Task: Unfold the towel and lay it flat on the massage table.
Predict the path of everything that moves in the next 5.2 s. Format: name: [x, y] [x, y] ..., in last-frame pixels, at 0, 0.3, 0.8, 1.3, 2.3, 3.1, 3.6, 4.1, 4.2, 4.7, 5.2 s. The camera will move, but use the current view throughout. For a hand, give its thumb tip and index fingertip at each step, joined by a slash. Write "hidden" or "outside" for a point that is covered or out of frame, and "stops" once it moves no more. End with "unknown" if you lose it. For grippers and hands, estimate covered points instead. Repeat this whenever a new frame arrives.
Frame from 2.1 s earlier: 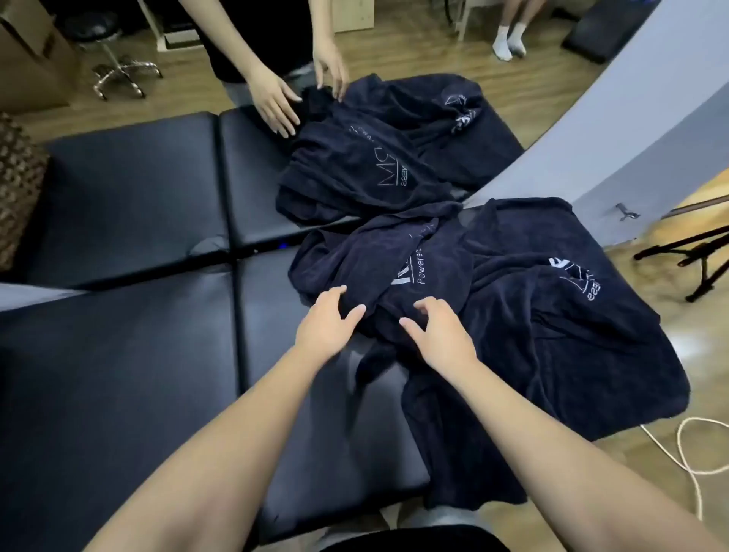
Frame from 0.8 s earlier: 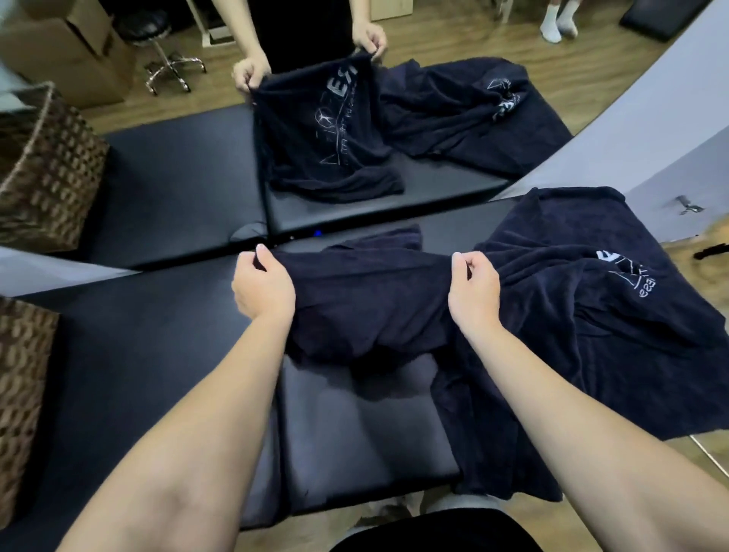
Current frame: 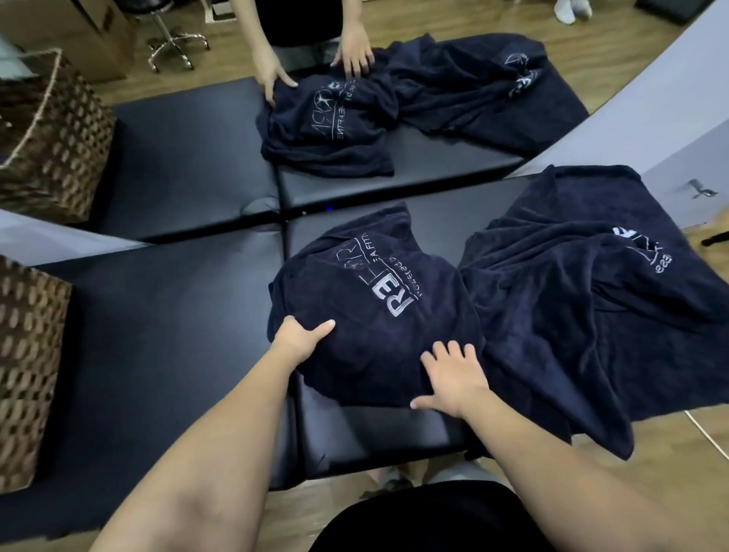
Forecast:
navy towel with white logo: [374, 313] [371, 305] [377, 284] [369, 291] [354, 231] [393, 244] [384, 270] [383, 259] [380, 260] [389, 286] [381, 284]
left hand: [335, 319]/[306, 324] [311, 292]/[300, 314] [317, 253]/[288, 242] [335, 284]/[323, 302] [285, 121]/[274, 137] [350, 273]/[351, 310] [238, 168]/[275, 199] [225, 180]/[222, 213] [235, 182]/[242, 209] [297, 292]/[304, 307] [255, 206]/[272, 226]
right hand: [414, 399]/[430, 360] [425, 365]/[424, 358] [462, 263]/[476, 258] [401, 318]/[407, 328] [427, 122]/[412, 129] [479, 60]/[444, 79] [521, 97]/[502, 127] [527, 152]/[530, 163] [523, 147]/[528, 157] [509, 170]/[514, 185] [498, 172]/[519, 168]

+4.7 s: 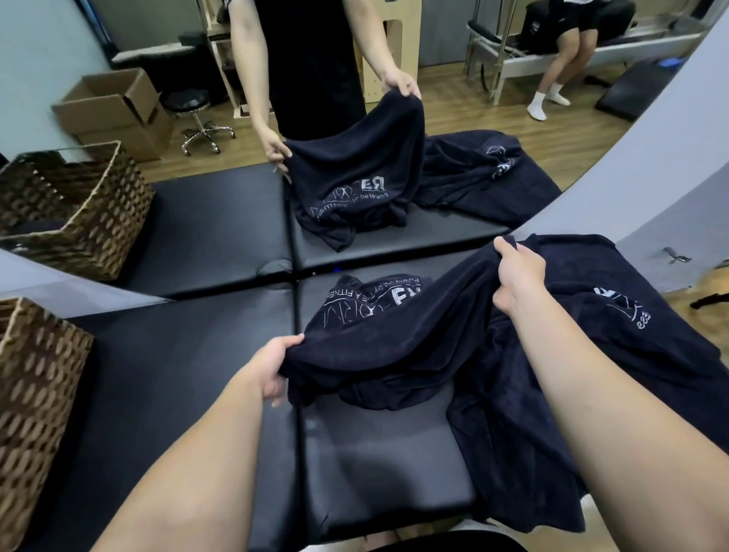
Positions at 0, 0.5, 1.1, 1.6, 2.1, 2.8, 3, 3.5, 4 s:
navy towel with white logo: [393, 336] [386, 334] [359, 210] [362, 255] [384, 321] [386, 321] [381, 317] [375, 308] [358, 281]
left hand: [309, 342]/[314, 357] [278, 265]/[290, 283] [121, 17]/[143, 87] [198, 131]/[210, 184] [276, 339]/[273, 363] [301, 342]/[288, 358] [280, 310]/[278, 328] [231, 247]/[231, 253] [153, 155]/[171, 179]
right hand: [492, 238]/[496, 249] [483, 239]/[500, 236] [563, 133]/[583, 101] [556, 154]/[564, 122] [483, 311]/[495, 305] [481, 326]/[495, 338] [485, 304]/[492, 319] [503, 239]/[501, 252] [553, 148]/[568, 142]

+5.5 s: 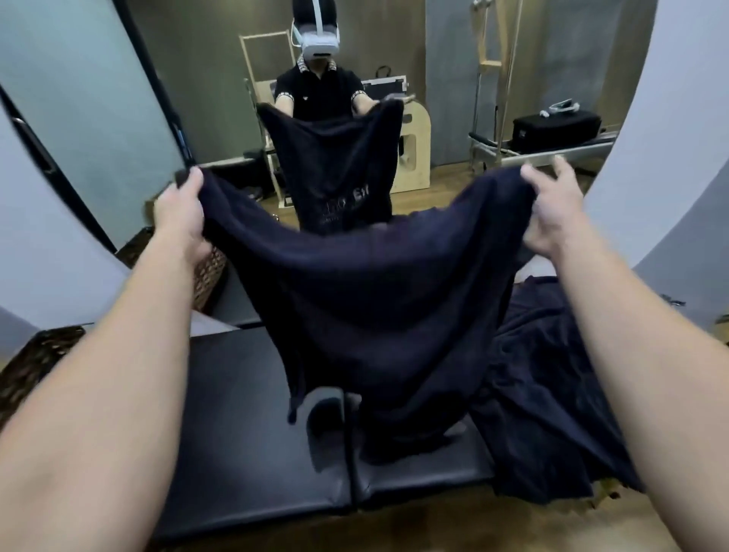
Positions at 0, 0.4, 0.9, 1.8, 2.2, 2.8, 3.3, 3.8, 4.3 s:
navy towel with white logo: [382, 319] [358, 324] [354, 304] [375, 322] [372, 320] [375, 301] [380, 315] [375, 316] [372, 274]
left hand: [218, 179]/[231, 196] [173, 170]/[176, 194] [167, 178]/[184, 177] [225, 191]/[232, 194] [219, 183]/[227, 188] [238, 163]/[247, 177] [228, 188]/[236, 201] [193, 151]/[183, 148] [144, 95]/[135, 94]
right hand: [521, 164]/[519, 174] [516, 193]/[485, 207] [542, 192]/[551, 168] [488, 197]/[489, 208] [523, 176]/[522, 193] [504, 157]/[491, 181] [514, 188]/[514, 190] [534, 149]/[531, 152] [587, 86]/[582, 92]

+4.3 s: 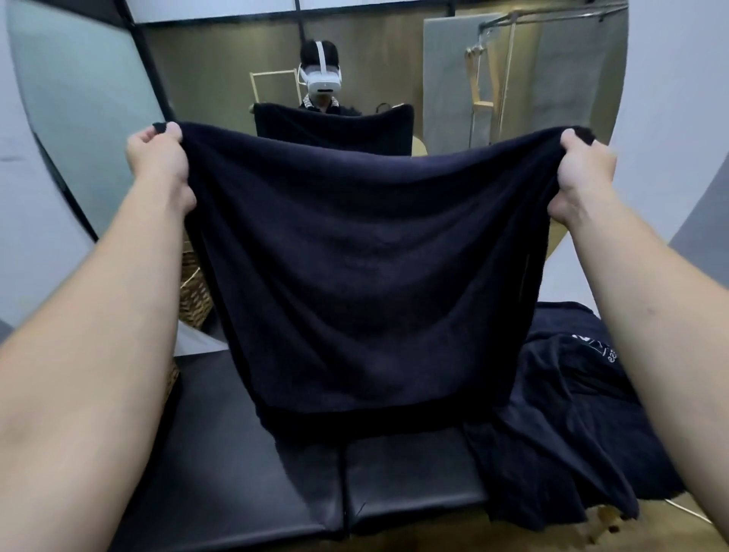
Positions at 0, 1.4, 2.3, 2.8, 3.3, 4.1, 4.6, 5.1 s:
navy towel with white logo: [370, 290] [388, 339] [376, 350] [382, 369] [387, 372] [383, 379] [381, 369] [388, 379]
left hand: [172, 126]/[164, 125] [210, 160]/[237, 187] [191, 186]/[182, 188] [181, 191]/[177, 197] [140, 194]/[143, 201] [124, 200]/[135, 211] [165, 238]/[166, 232] [239, 269]/[235, 273]
right hand: [560, 129]/[557, 134] [545, 173]/[544, 172] [541, 200]/[550, 205] [566, 208]/[571, 215] [590, 222]/[602, 222] [584, 202]/[584, 208] [573, 226]/[577, 216] [532, 264]/[533, 253]

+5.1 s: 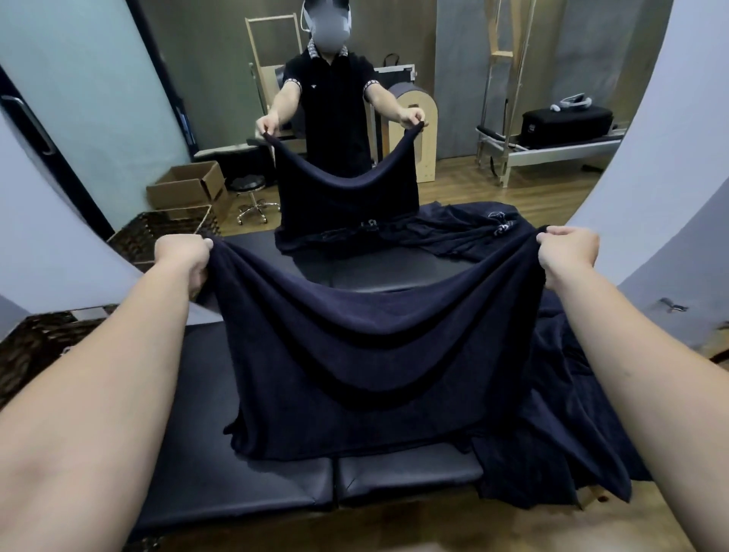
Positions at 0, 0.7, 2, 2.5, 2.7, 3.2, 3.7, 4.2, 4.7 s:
navy towel with white logo: [376, 364] [375, 392] [376, 386] [374, 384] [371, 380] [366, 355] [353, 311] [336, 280] [296, 232]
left hand: [217, 245]/[213, 249] [313, 315]/[313, 319] [381, 307]/[385, 313] [376, 301]/[382, 304] [382, 288]/[380, 297] [361, 225]/[363, 230] [329, 114]/[336, 113] [285, 68]/[295, 67] outside
right hand: [540, 243]/[542, 231] [453, 310]/[455, 311] [391, 308]/[392, 308] [386, 301]/[386, 302] [389, 299]/[375, 296] [372, 247]/[378, 233] [341, 161]/[354, 156] [317, 179]/[328, 169] [331, 185]/[346, 181]

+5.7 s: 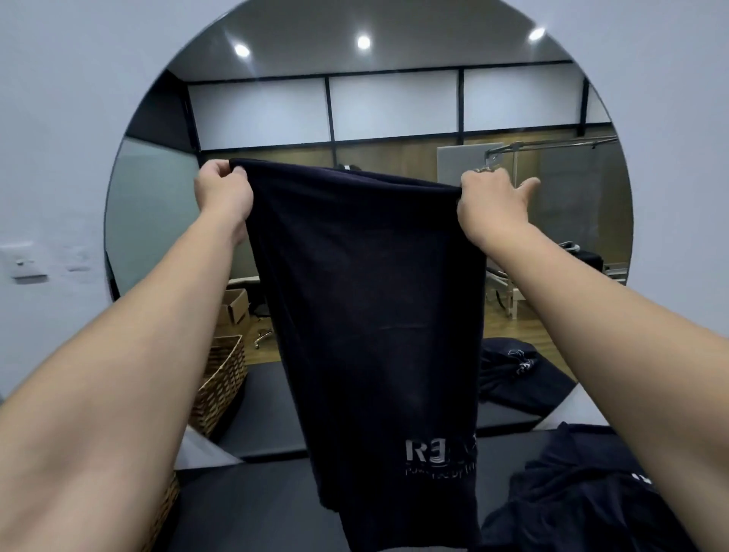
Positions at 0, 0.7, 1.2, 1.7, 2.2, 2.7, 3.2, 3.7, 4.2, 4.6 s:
navy towel with white logo: [382, 347] [361, 348] [373, 325] [370, 346] [377, 351] [389, 349] [409, 460] [416, 528] [410, 524] [411, 514]
left hand: [236, 169]/[240, 166] [215, 139]/[218, 140] [197, 108]/[198, 109] [215, 146]/[217, 149] [229, 182]/[233, 184] [193, 149]/[201, 156] [237, 213]/[241, 218] [303, 380]/[304, 382] [326, 414]/[325, 414] [343, 409]/[343, 407]
right hand: [487, 199]/[473, 195] [473, 175]/[477, 173] [490, 115]/[494, 123] [481, 155]/[482, 181] [479, 182]/[479, 195] [533, 153]/[540, 178] [518, 215]/[521, 238] [463, 367]/[463, 374] [447, 402]/[445, 408] [447, 410]/[447, 407]

